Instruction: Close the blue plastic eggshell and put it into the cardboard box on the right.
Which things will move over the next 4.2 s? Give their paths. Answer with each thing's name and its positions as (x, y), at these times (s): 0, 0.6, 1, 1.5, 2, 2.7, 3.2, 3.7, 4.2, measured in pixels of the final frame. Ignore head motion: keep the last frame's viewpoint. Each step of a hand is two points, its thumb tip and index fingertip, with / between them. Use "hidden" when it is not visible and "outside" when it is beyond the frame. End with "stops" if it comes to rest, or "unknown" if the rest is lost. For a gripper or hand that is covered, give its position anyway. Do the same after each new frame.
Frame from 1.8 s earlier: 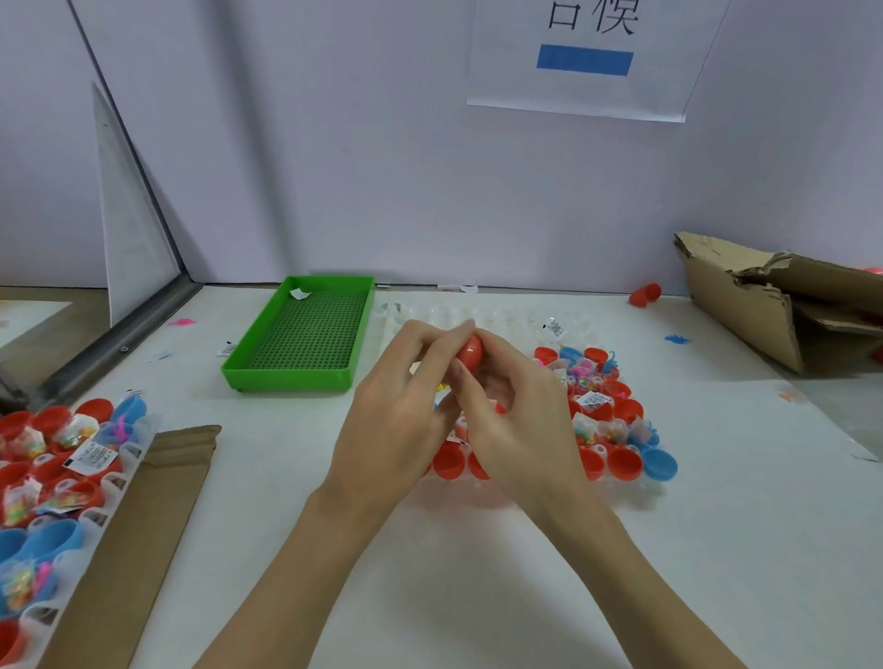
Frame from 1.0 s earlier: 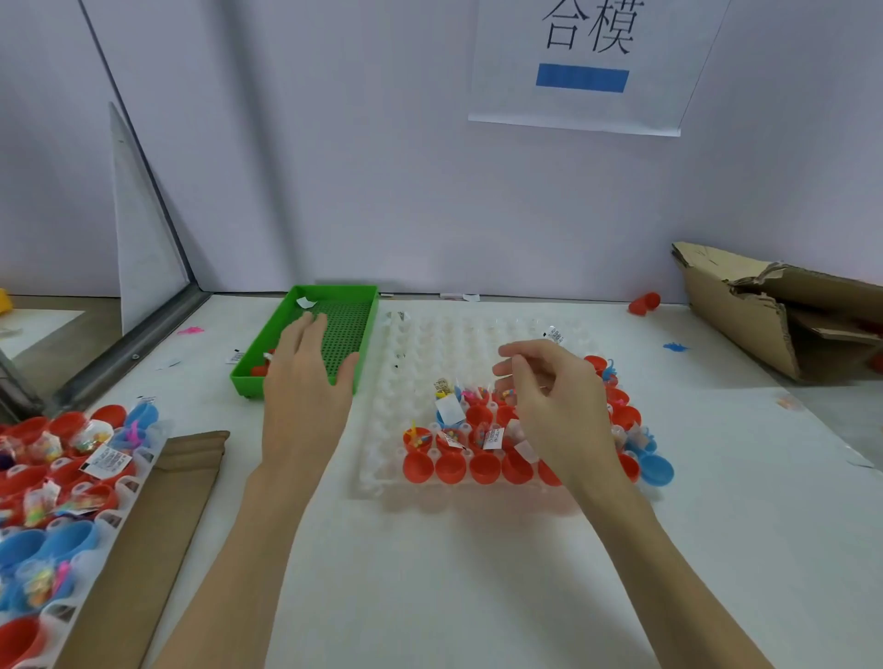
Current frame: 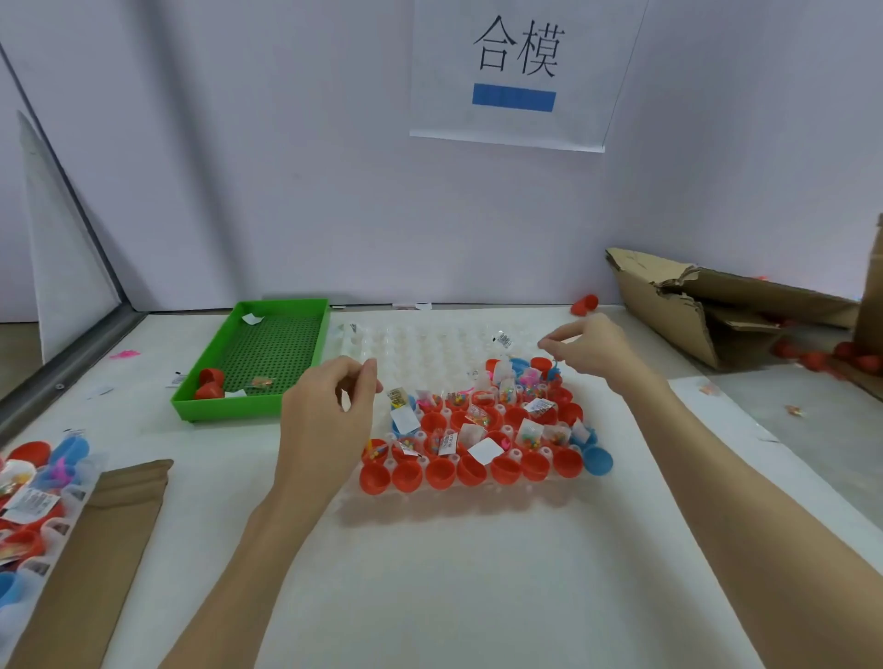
blue plastic eggshell: (524, 372) (524, 372) (524, 372) (526, 364) (458, 366) (426, 374) (425, 378) (432, 372) (423, 372)
left hand: (369, 363)/(375, 396) (377, 369)/(369, 402) (382, 375)/(367, 411) (378, 373)/(366, 410) (469, 409)/(444, 361) (422, 379)/(418, 366) (419, 384)/(421, 371) (429, 387)/(418, 346) (427, 385)/(420, 358)
right hand: (542, 339)/(542, 342) (541, 348)/(540, 347) (518, 351)/(521, 350) (525, 344)/(530, 341) (472, 349)/(473, 354) (434, 385)/(436, 356) (431, 384)/(429, 353) (437, 374)/(437, 344) (447, 357)/(437, 344)

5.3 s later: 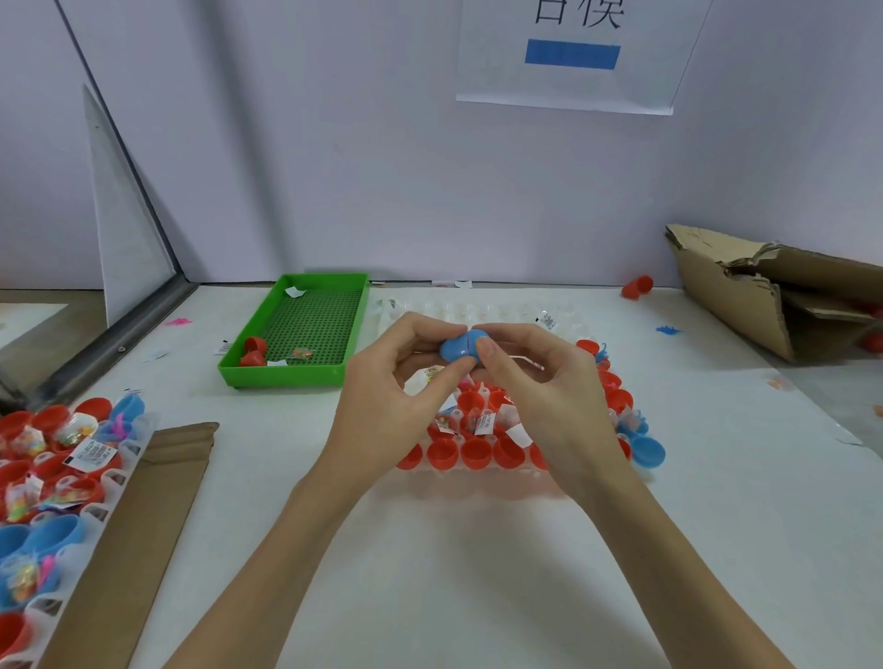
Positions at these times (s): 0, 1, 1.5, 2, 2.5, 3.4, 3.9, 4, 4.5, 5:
blue plastic eggshell: (465, 346) (471, 356) (477, 356) (481, 354) (484, 364) (479, 359) (478, 345) (468, 341) (463, 335) (461, 338)
left hand: (465, 362)/(459, 335) (451, 377)/(462, 346) (443, 375)/(461, 338) (460, 372)/(464, 333) (457, 381)/(467, 345) (459, 376)/(463, 338) (477, 371)/(477, 325) (477, 363)/(474, 318) (464, 355)/(466, 312) (466, 355)/(460, 317)
right hand: (480, 336)/(478, 325) (451, 361)/(449, 351) (459, 369)/(447, 362) (450, 361)/(460, 341) (465, 373)/(463, 367) (451, 370)/(465, 364) (471, 347)/(463, 330) (493, 339)/(464, 317) (484, 335)/(474, 304) (490, 340)/(464, 300)

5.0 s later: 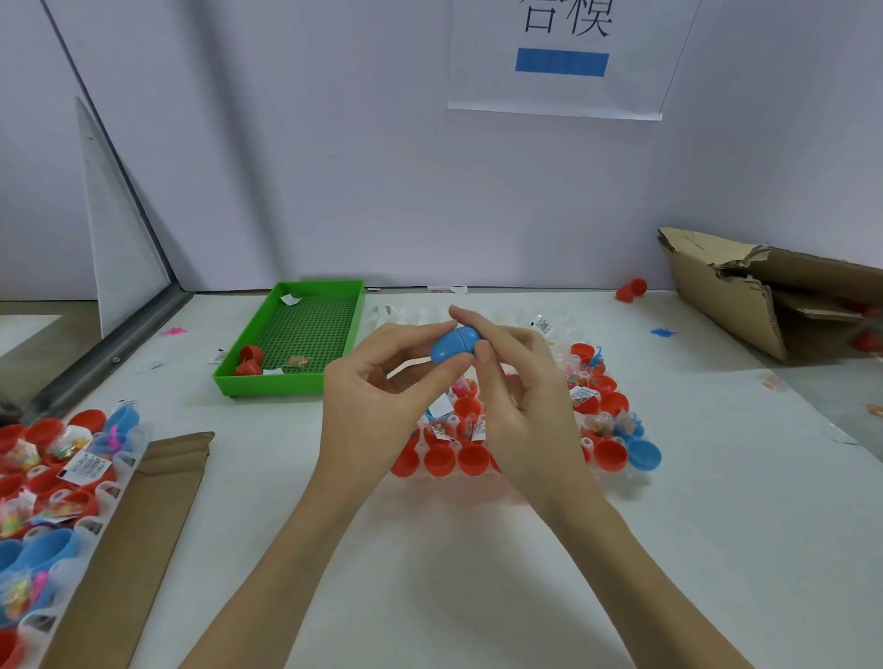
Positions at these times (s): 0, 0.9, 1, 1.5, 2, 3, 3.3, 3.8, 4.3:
blue plastic eggshell: (455, 345) (450, 345) (457, 350) (472, 363) (480, 364) (476, 368) (476, 362) (473, 366) (484, 357)
left hand: (460, 361)/(454, 323) (455, 352)/(450, 330) (458, 356)/(459, 334) (485, 371)/(470, 354) (486, 379)/(479, 360) (480, 379)/(473, 358) (483, 378)/(471, 347) (485, 376)/(480, 354) (491, 379)/(483, 336)
right hand: (485, 346)/(458, 306) (459, 380)/(458, 309) (443, 385)/(461, 314) (438, 370)/(467, 329) (448, 368)/(469, 356) (450, 381)/(464, 355) (447, 377)/(472, 336) (451, 380)/(466, 354) (456, 372)/(484, 324)

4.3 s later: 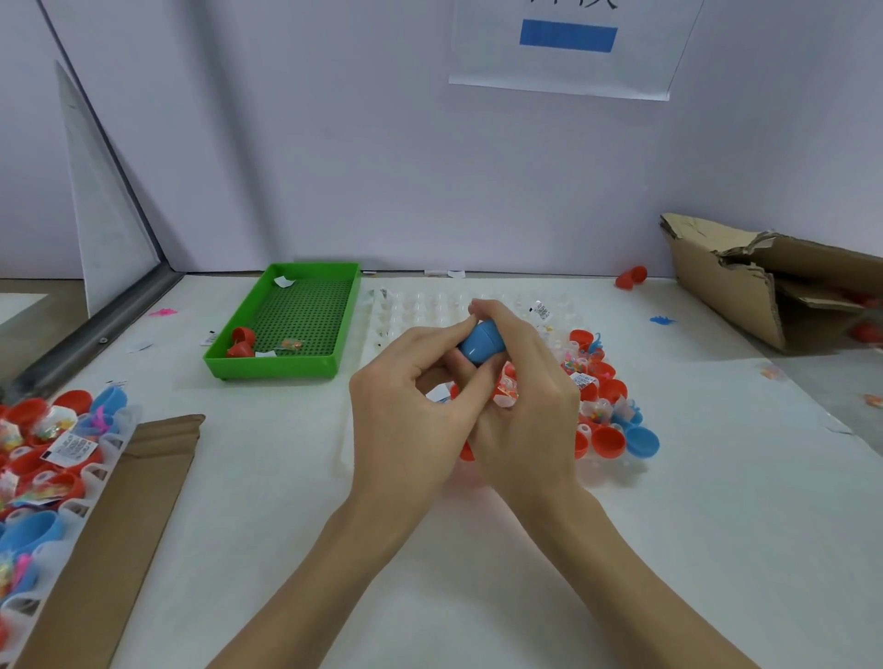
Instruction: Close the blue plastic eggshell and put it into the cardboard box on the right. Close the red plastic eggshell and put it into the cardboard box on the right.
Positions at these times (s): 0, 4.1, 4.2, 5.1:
blue plastic eggshell: (483, 341) (529, 281) (654, 196) hidden
left hand: (490, 363)/(482, 319) (405, 311)/(388, 258) (365, 294)/(378, 271) (346, 289)/(390, 329)
right hand: (454, 356)/(483, 307) (536, 272)/(508, 281) (659, 208)/(616, 207) (540, 326)/(531, 325)

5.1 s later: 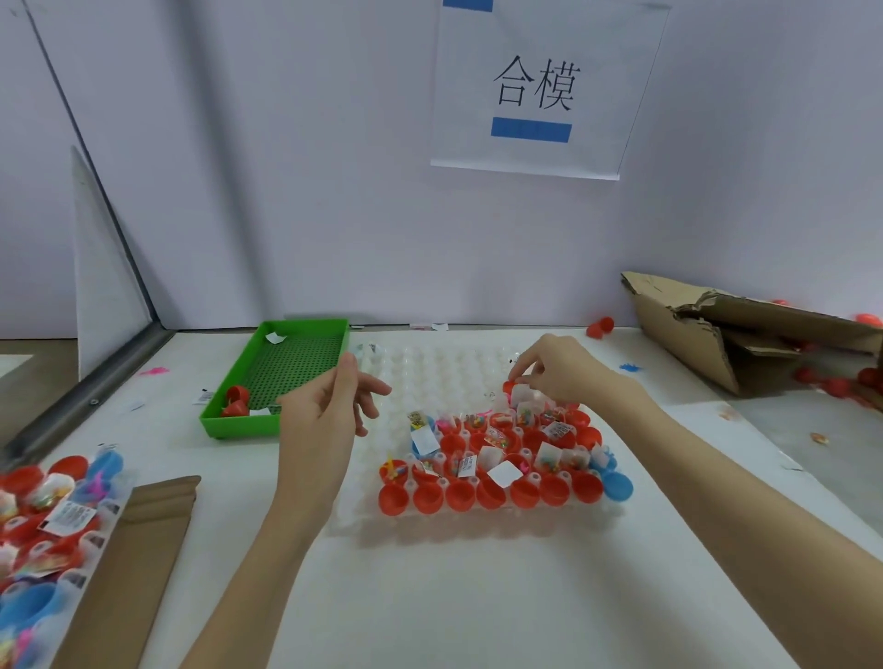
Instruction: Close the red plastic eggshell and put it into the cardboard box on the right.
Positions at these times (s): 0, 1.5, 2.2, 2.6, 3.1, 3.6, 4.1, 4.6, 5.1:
red plastic eggshell: (516, 392) (439, 401) (438, 399) (436, 399) (436, 399) (435, 394) (426, 398) (441, 398) (439, 398)
left hand: (345, 354)/(385, 389) (444, 413)/(438, 400) (431, 402)/(444, 391) (436, 408)/(418, 385) (424, 407)/(429, 397) (441, 407)/(435, 379) (427, 396)/(431, 378) (437, 410)/(444, 373) (440, 409)/(438, 372)
right hand: (520, 377)/(511, 377) (456, 382)/(457, 379) (446, 385)/(452, 367) (436, 399)/(441, 376) (441, 398)/(441, 379) (450, 387)/(451, 375) (447, 382)/(444, 381) (455, 382)/(455, 375) (455, 388)/(451, 376)

